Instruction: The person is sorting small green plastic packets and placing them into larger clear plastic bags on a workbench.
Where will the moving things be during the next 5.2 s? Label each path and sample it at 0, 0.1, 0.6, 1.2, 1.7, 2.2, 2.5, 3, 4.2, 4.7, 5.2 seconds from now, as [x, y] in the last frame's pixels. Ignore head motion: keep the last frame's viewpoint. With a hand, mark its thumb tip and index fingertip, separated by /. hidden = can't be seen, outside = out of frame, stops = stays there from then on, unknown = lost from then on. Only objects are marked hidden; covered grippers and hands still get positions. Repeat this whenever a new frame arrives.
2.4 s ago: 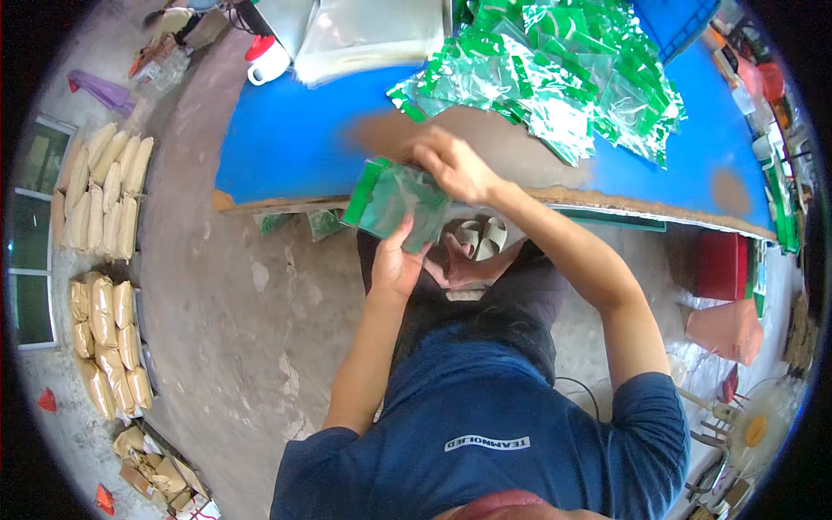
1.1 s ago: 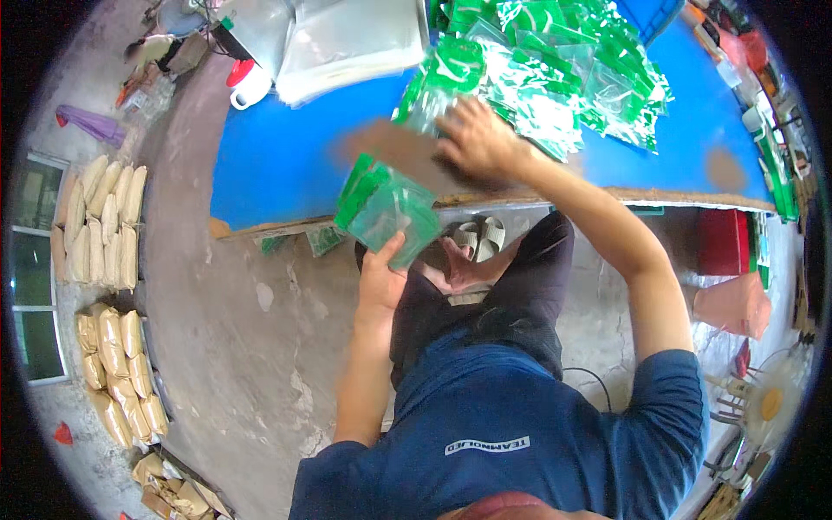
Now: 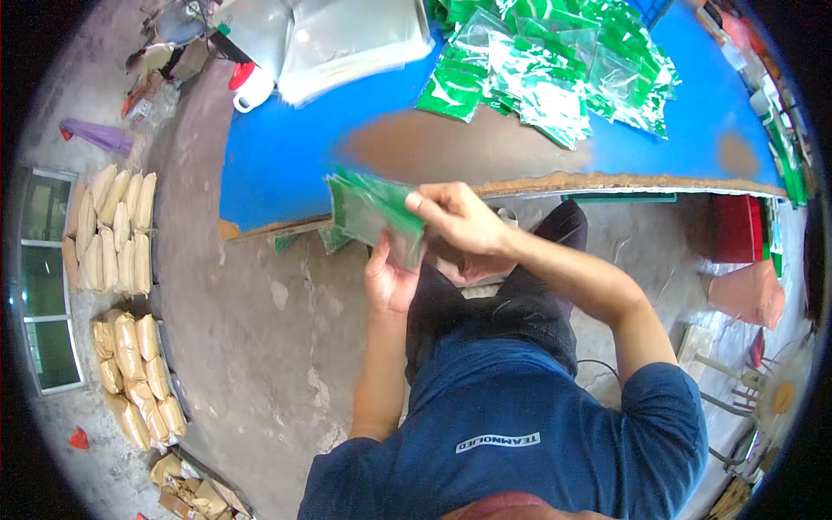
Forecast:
stack of green plastic packets: [377, 214] [376, 210] [387, 230] [432, 210] [410, 214] [400, 211] [397, 214] [387, 225] [415, 211] [423, 201] [429, 221]
small green plastic packet: [452, 88] [452, 88] [419, 175] hidden hidden hidden hidden hidden hidden hidden hidden
small green plastic packet: hidden hidden hidden hidden hidden hidden [484, 75] [462, 154] hidden hidden hidden
small green plastic packet: hidden hidden hidden hidden hidden hidden hidden hidden hidden [555, 95] [472, 161]
left hand: [382, 238]/[392, 212] [378, 233]/[380, 211] [392, 248]/[402, 217] [433, 237]/[431, 212] [416, 236]/[414, 213] [398, 244]/[394, 219] [401, 247]/[399, 219] [390, 267]/[395, 239] [425, 266]/[420, 234] [414, 230]/[433, 203] [419, 243]/[437, 212]
right hand: [410, 184]/[418, 202] [413, 141]/[429, 127] [453, 184]/[450, 184] [482, 197]/[476, 175] [465, 142]/[469, 132] [453, 120]/[464, 103] [437, 203]/[442, 188] [457, 206]/[456, 174] [513, 86]/[525, 64] [483, 178]/[483, 181] [501, 172]/[499, 169]

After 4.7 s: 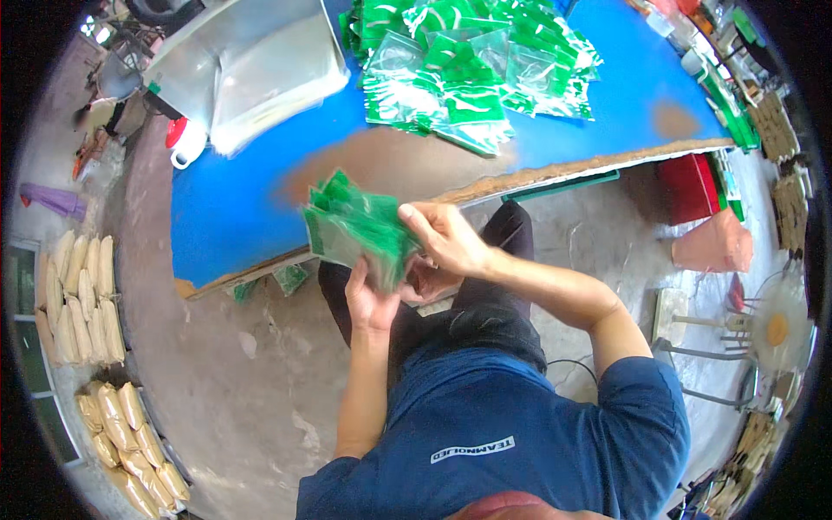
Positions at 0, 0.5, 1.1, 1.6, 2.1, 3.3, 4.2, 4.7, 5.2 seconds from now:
stack of green plastic packets: [360, 231] [370, 250] [369, 259] [370, 237] [365, 238] [339, 266] [349, 251] [334, 278] [362, 242]
small green plastic packet: [473, 104] [397, 185] hidden hidden hidden hidden hidden hidden hidden
small green plastic packet: [473, 135] [473, 135] [449, 161] [419, 141] hidden hidden hidden hidden hidden
left hand: [356, 260]/[371, 231] [363, 272]/[376, 239] [356, 298]/[372, 270] [376, 254]/[370, 233] [368, 270]/[368, 248] [336, 301]/[341, 271] [339, 292]/[350, 260] [334, 316]/[338, 286] [354, 294]/[357, 257]
right hand: [413, 199]/[414, 201] [429, 190]/[428, 187] [469, 210]/[450, 163] [445, 165]/[453, 151] [392, 157]/[400, 127] [360, 172]/[366, 133] [398, 207]/[402, 213] [412, 237]/[398, 196] [413, 107]/[428, 105]

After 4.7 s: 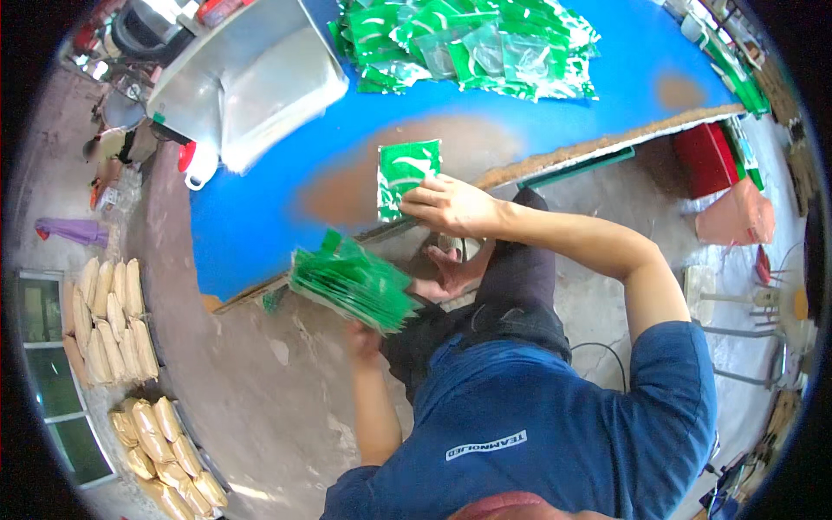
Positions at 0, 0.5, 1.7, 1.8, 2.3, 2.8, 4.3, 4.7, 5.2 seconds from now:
stack of green plastic packets: [352, 282] [374, 245] [360, 157] [352, 158] [360, 154] [361, 147] [362, 160] [357, 165] [368, 188]
left hand: [355, 318]/[357, 290] [371, 296]/[371, 260] [369, 196]/[337, 160] [371, 194]/[346, 161] [384, 188]/[350, 147] [378, 178]/[326, 142] [385, 201]/[316, 148] [375, 205]/[320, 154] [368, 212]/[316, 158]
right hand: [422, 235]/[404, 198] [406, 110]/[422, 105] [387, 194]/[378, 125] [394, 181]/[381, 129] [384, 196]/[382, 127] [376, 176]/[381, 123] [381, 172]/[385, 129] [374, 172]/[373, 137] [371, 201]/[357, 153]

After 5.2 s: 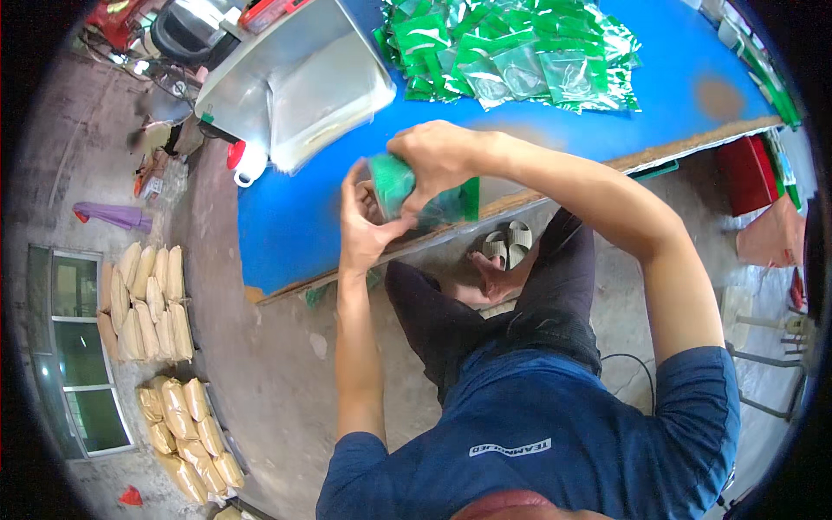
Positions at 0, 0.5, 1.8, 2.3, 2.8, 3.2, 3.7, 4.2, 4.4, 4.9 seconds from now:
stack of green plastic packets: [416, 192] [420, 199] [492, 142] [469, 187] [490, 165] [469, 155] [436, 160] [426, 202] [431, 193] [446, 170]
large clear plastic bag: hidden hidden [355, 160] [372, 180] [378, 184] [403, 169] [430, 170] [414, 213] [417, 210] [448, 174]
left hand: [414, 216]/[364, 159] [362, 186]/[376, 169] [383, 145]/[368, 154] [386, 168]/[383, 167] [399, 161]/[394, 166] [418, 148]/[413, 150] [511, 224]/[503, 206] [473, 125]/[463, 128] [456, 123]/[449, 119] [585, 205]/[594, 181]
right hand: [418, 206]/[405, 156] [409, 214]/[410, 169] [512, 118]/[492, 123] [458, 163]/[455, 154] [483, 141]/[478, 142] [456, 143]/[451, 142] [418, 149]/[412, 135] [409, 193]/[409, 149] [410, 190]/[406, 160] [450, 150]/[433, 132]

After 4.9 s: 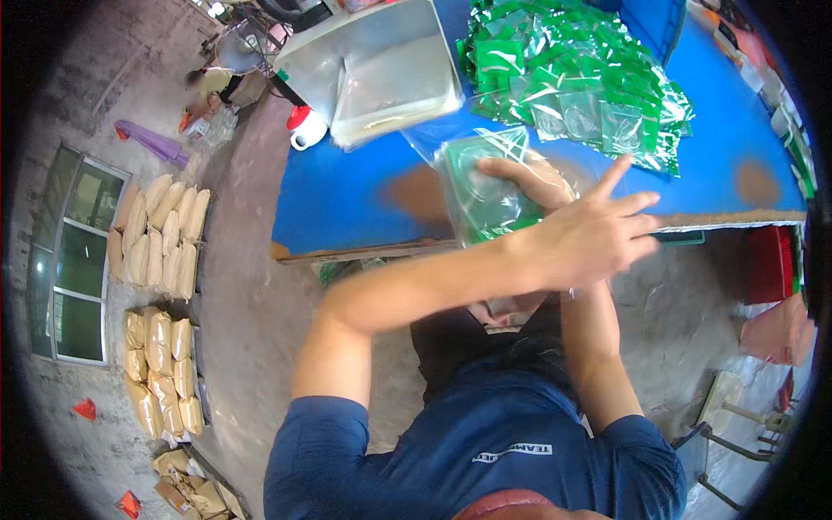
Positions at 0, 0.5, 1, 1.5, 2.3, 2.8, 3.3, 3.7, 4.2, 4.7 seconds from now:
stack of green plastic packets: [491, 186] [475, 218] [468, 196] [469, 191] [470, 200] [453, 202] [437, 183] [462, 206] [463, 208] [449, 177]
large clear plastic bag: [494, 188] [498, 229] [499, 226] [505, 233] [494, 211] [482, 216] [451, 209] [462, 236] [465, 237] [433, 146]
left hand: [607, 245]/[619, 224] [406, 186]/[445, 184] [415, 179]/[456, 175] [417, 178]/[458, 172] [430, 220]/[435, 207] [421, 219]/[431, 209] [402, 199]/[402, 188] [447, 218]/[450, 189] [384, 277]/[382, 260] [335, 133]/[342, 126]
right hand: [500, 168]/[488, 149] [467, 191]/[458, 192] [531, 161]/[480, 173] [538, 172]/[485, 183] [518, 175]/[494, 175] [498, 181]/[475, 188] [485, 186]/[487, 182] [439, 337]/[430, 321] [543, 287]/[531, 258] [514, 82]/[509, 81]

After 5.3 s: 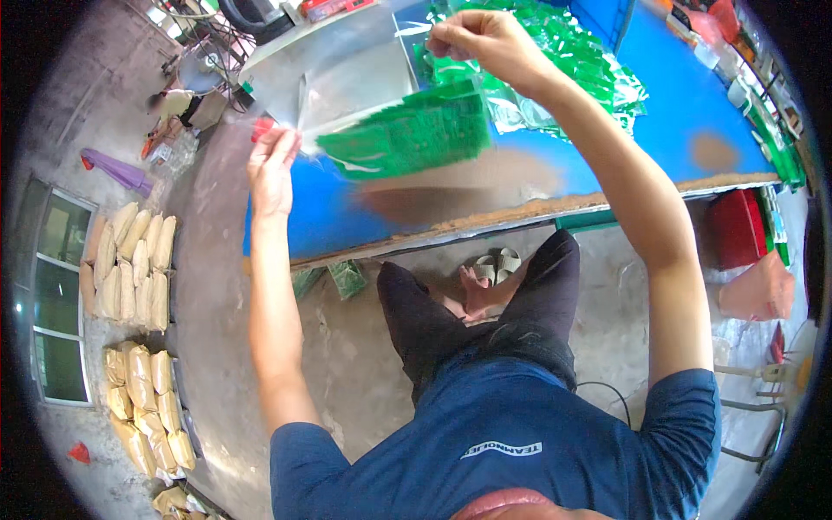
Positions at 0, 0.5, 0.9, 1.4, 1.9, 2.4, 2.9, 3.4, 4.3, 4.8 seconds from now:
stack of green plastic packets: [407, 131] [437, 111] [412, 117] [381, 182] [416, 174] [438, 170] [434, 174] [439, 173] [428, 180] [423, 183]
large clear plastic bag: [387, 104] [383, 97] [368, 106] [408, 210] [433, 202] [452, 202] [448, 203] [451, 186] [443, 210] [437, 213]
left hand: [291, 138]/[288, 131] [369, 174]/[348, 147] [365, 158]/[361, 150] [312, 208]/[317, 193] [383, 144]/[382, 116] [400, 222]/[364, 196] [430, 273]/[414, 261] [423, 247]/[421, 239] [372, 258]/[363, 250] [390, 174]/[391, 158]
right hand: [442, 35]/[439, 47] [356, 30]/[365, 36] outside/[359, 14] [517, 175]/[510, 167] [529, 222]/[525, 218] [518, 272]/[517, 266] [464, 247]/[457, 240] [444, 242]/[443, 220] [404, 256]/[394, 230] [441, 285]/[430, 253]

